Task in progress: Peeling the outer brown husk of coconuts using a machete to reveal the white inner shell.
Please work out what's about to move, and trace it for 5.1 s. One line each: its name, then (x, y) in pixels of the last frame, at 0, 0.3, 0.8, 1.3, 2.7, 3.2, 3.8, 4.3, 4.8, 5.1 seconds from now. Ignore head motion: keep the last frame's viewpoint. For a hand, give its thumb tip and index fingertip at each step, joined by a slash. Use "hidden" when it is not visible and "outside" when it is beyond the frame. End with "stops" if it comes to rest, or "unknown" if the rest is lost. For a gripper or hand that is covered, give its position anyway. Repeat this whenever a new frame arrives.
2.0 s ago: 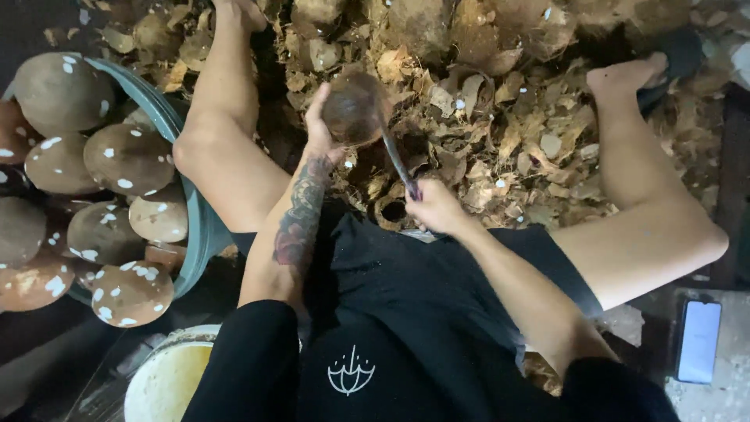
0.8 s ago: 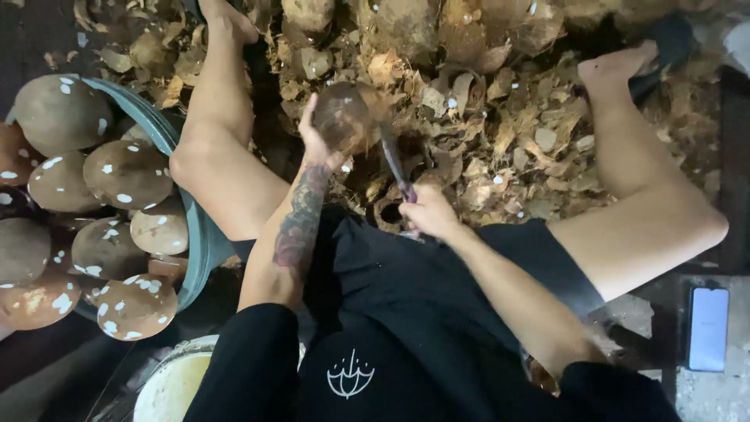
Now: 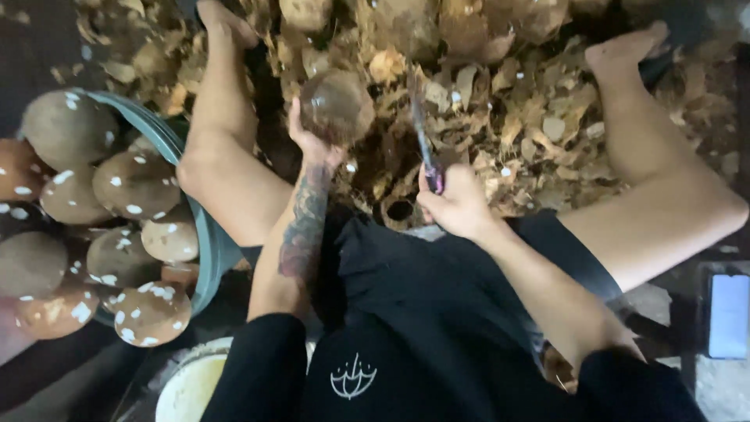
dark brown coconut: (335, 108) (342, 111) (343, 118) (341, 120) (349, 114) (348, 111) (349, 116) (354, 130) stops
curved machete: (422, 131) (394, 144) (499, 251) (527, 219) (494, 74) (413, 166) (425, 165) (384, 143) (563, 271) (434, 155)
left hand: (291, 93)/(318, 89) (301, 92)/(326, 92) (305, 91)/(330, 96) (309, 91)/(336, 96) (311, 85)/(352, 86) (313, 84)/(346, 85) (307, 85)/(341, 80) (337, 96)/(352, 104) (328, 96)/(348, 102) (315, 101)/(341, 99)
right hand: (421, 197)/(426, 212) (400, 195)/(407, 181) (428, 205)/(428, 177) (412, 215)/(413, 210) (446, 165)/(450, 152) (419, 215)/(419, 220) (423, 207)/(425, 211) (430, 174)/(436, 195) (421, 195)/(428, 200) (432, 198)/(436, 207)

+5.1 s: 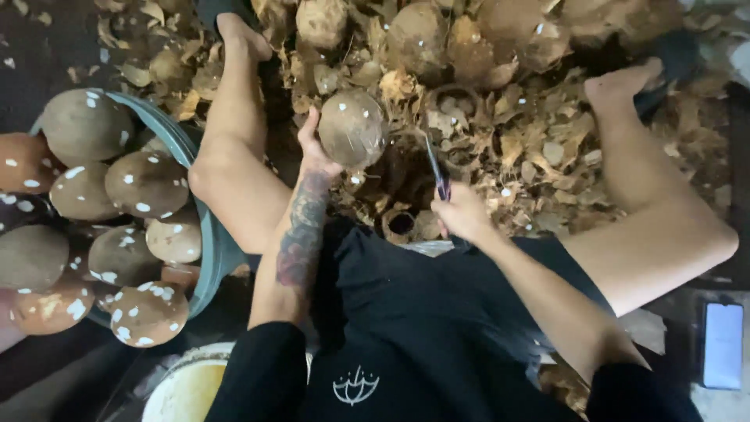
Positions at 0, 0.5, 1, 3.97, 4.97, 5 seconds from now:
dark brown coconut: (353, 129) (346, 123) (360, 128) (122, 360) (122, 369) (123, 367)
curved machete: (434, 162) (439, 162) (408, 155) (192, 285) (197, 277) (197, 277)
left hand: (316, 104)/(342, 103) (318, 98)/(340, 99) (339, 106)/(339, 94) (140, 380)/(129, 354) (163, 376)/(98, 368) (163, 374)/(98, 367)
right hand: (430, 205)/(434, 213) (437, 194)/(442, 208) (417, 204)/(422, 207) (166, 222)/(135, 244) (168, 221)/(135, 237) (168, 220)/(136, 237)

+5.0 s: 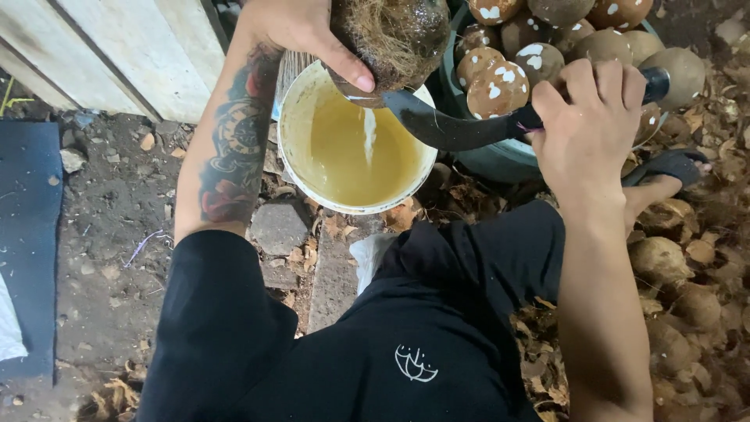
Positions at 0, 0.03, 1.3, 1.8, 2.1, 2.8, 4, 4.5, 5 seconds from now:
dark brown coconut: (389, 41) (389, 41) (735, 218) (582, 277) (572, 278) (556, 261) (551, 266) (567, 261) (569, 269)
curved machete: (463, 129) (463, 129) (650, 361) (569, 334) (569, 372) (550, 309) outside (575, 360) (523, 326)
left hand: (369, 86)/(394, 11) (369, 85)/(394, 9) outside (612, 257)/(594, 270) (598, 247)/(591, 270) (582, 242)/(563, 248) (581, 241)/(568, 248) (602, 239)/(591, 256) (607, 251)/(588, 263)
right hand: (538, 119)/(544, 96) (538, 119)/(544, 97) (584, 349)/(598, 356) (525, 347)/(537, 338) (527, 367)/(542, 371) (501, 329)/(502, 329) outside (535, 353)/(528, 361) (487, 328)/(483, 330)

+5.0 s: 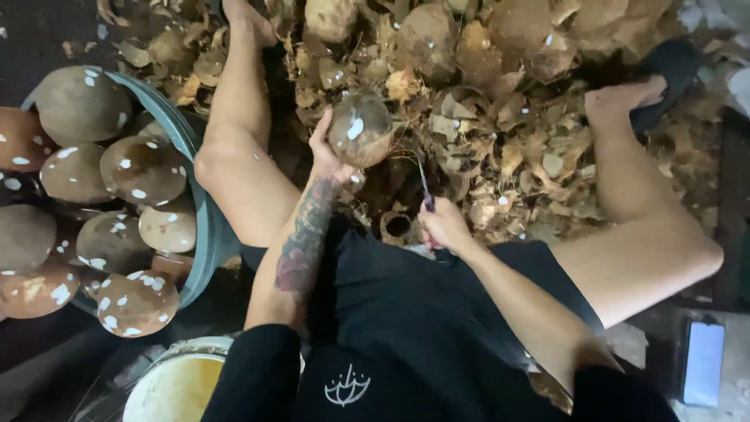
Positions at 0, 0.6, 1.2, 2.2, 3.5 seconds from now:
dark brown coconut: (360, 130) (374, 146) (358, 122) (354, 120) (362, 127)
curved machete: (423, 178) (409, 179) (624, 356) (407, 177) (420, 127)
left hand: (330, 102)/(356, 103) (352, 118)/(367, 124) (322, 105)/(349, 98) (304, 113)/(331, 103) (333, 100)/(359, 108)
right hand: (421, 220)/(422, 226) (415, 232)/(417, 234) (485, 275)/(504, 280) (411, 224)/(414, 228) (437, 176)/(442, 152)

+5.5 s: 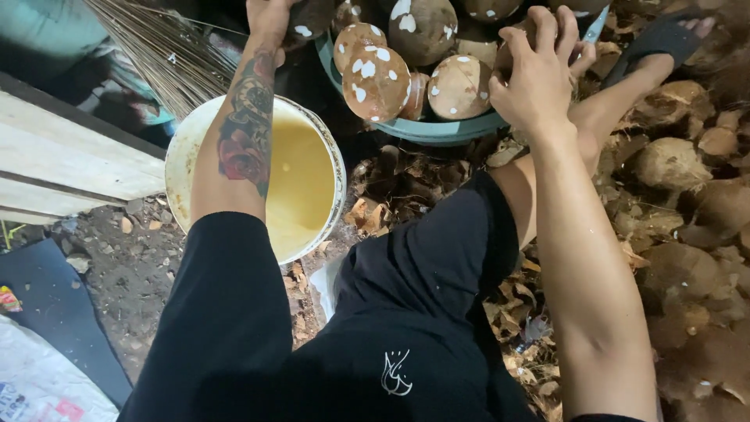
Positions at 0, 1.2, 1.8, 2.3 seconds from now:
dark brown coconut: hidden (351, 4) outside outside
curved machete: (594, 28) (594, 28) (594, 28) (539, 289)
right hand: (501, 73)/(506, 35) (501, 81)/(507, 38) (718, 207)/(748, 190) (515, 347)/(514, 340)

